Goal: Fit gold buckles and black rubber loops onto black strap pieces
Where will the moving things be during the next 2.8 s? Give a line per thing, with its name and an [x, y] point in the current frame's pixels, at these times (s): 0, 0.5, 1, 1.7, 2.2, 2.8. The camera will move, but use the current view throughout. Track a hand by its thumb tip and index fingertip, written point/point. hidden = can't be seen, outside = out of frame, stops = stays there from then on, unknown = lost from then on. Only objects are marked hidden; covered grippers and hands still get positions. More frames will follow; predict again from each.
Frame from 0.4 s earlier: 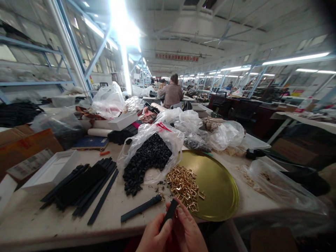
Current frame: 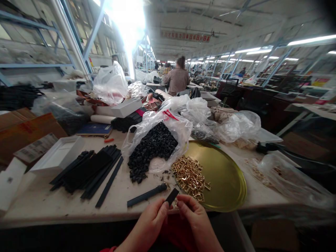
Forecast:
black strap piece: [171, 198] [171, 214] [176, 223] [169, 232] [152, 203] [145, 189]
gold buckle: [176, 204] [177, 206] [171, 223] [164, 232] hidden hidden
left hand: [169, 206]/[171, 214] [167, 219]/[171, 225] [173, 232]/[171, 239] [168, 239]/[162, 245] [155, 206]/[156, 209] [146, 190]/[147, 196]
right hand: [179, 203]/[178, 197] [179, 207]/[179, 201] [174, 226]/[173, 222] [168, 234]/[172, 237] [165, 168]/[164, 171] [160, 170]/[159, 167]

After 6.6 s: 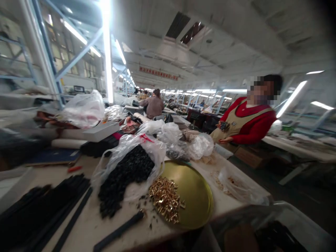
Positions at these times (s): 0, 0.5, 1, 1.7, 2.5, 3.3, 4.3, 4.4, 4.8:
black strap piece: hidden outside [139, 211] [127, 221] [104, 239] stops
black rubber loop: hidden hidden [141, 211] [138, 216] [135, 223] stops
black strap piece: [74, 220] [74, 220] [74, 220] [74, 220] [64, 230] outside outside outside [123, 238]
black rubber loop: hidden hidden hidden hidden hidden [133, 191] [129, 233] [127, 243] [119, 243]

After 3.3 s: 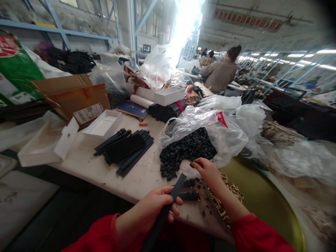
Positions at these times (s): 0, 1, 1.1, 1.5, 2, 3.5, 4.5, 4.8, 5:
black strap piece: [167, 209] [180, 221] [180, 225] [187, 207] [191, 211] [198, 207] [189, 209] [184, 202] [188, 202]
black rubber loop: [192, 165] [200, 214] [196, 219] [183, 209] hidden hidden hidden hidden hidden
gold buckle: hidden hidden hidden hidden hidden [209, 201] [198, 225] [191, 216] [191, 218]
left hand: [175, 202]/[181, 197] [178, 224]/[182, 229] [177, 227]/[181, 235] [183, 215]/[185, 205] [185, 214]/[186, 220] [197, 209]/[196, 218] [197, 217]/[194, 216] [189, 211]/[188, 214] [191, 207]/[186, 213]
right hand: [194, 162]/[194, 164] [202, 215]/[191, 209] [198, 220]/[189, 214] [188, 219]/[191, 225] [218, 191]/[216, 191] [213, 207]/[209, 198] [201, 221]/[196, 209] [192, 222]/[190, 203] [195, 220]/[189, 209]

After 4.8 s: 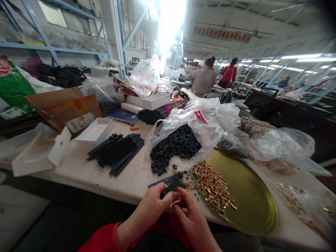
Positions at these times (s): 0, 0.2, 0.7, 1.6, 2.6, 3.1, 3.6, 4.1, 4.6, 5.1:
black strap piece: [170, 188] [173, 188] [172, 192] [174, 206] [176, 211] [177, 210] [176, 211] [170, 191] [176, 194] [183, 197]
gold buckle: [176, 199] [176, 201] [178, 198] [174, 205] [169, 210] [171, 209] [169, 205] hidden hidden hidden
left hand: [173, 194]/[173, 197] [175, 191]/[172, 198] [176, 197]/[176, 197] [172, 211]/[175, 218] [175, 217]/[166, 220] [174, 210]/[167, 217] [173, 208]/[167, 217] [169, 192]/[168, 187] unknown
right hand: [176, 203]/[175, 188] [179, 202]/[174, 194] [180, 197]/[177, 190] [179, 205]/[179, 200] [172, 218]/[171, 212] [178, 210]/[175, 212] [174, 213]/[176, 218] [173, 181]/[171, 190] unknown

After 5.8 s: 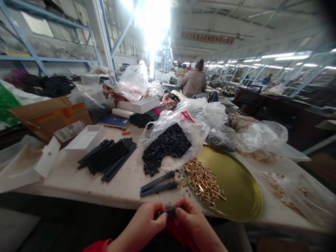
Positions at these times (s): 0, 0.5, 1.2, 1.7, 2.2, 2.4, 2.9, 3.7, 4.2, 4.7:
black strap piece: [168, 213] [171, 218] [175, 226] [172, 218] [173, 210] [170, 220] [166, 229] [170, 217] [166, 171] [161, 183]
gold buckle: hidden hidden hidden [171, 209] [166, 205] [168, 209] [187, 219] [183, 221] [176, 177] [181, 182]

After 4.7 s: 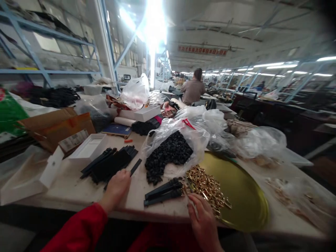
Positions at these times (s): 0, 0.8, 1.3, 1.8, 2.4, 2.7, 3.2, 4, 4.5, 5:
black strap piece: [128, 175] [166, 199] [161, 196] [171, 207] [171, 241] [186, 215] [182, 215] [171, 224] [172, 231] [174, 206]
black rubber loop: hidden [178, 161] [178, 163] [187, 197] [173, 242] [180, 219] hidden hidden hidden hidden
gold buckle: hidden hidden hidden hidden hidden hidden hidden hidden [200, 191] [182, 208]
left hand: [129, 177]/[131, 178] [170, 201]/[171, 190] [166, 192]/[167, 186] [170, 207]/[170, 213] [163, 232]/[166, 232] [180, 224]/[181, 206] [182, 217]/[184, 216] [178, 219]/[179, 222] [180, 223]/[180, 229] [181, 210]/[182, 212]
right hand: [191, 205]/[189, 197] [181, 163]/[178, 163] [178, 166]/[179, 168] [188, 197]/[187, 193] [186, 251]/[182, 245] [185, 214]/[182, 210] [182, 209]/[183, 216] [198, 194]/[199, 197] [199, 193]/[202, 199] [180, 213]/[179, 204]

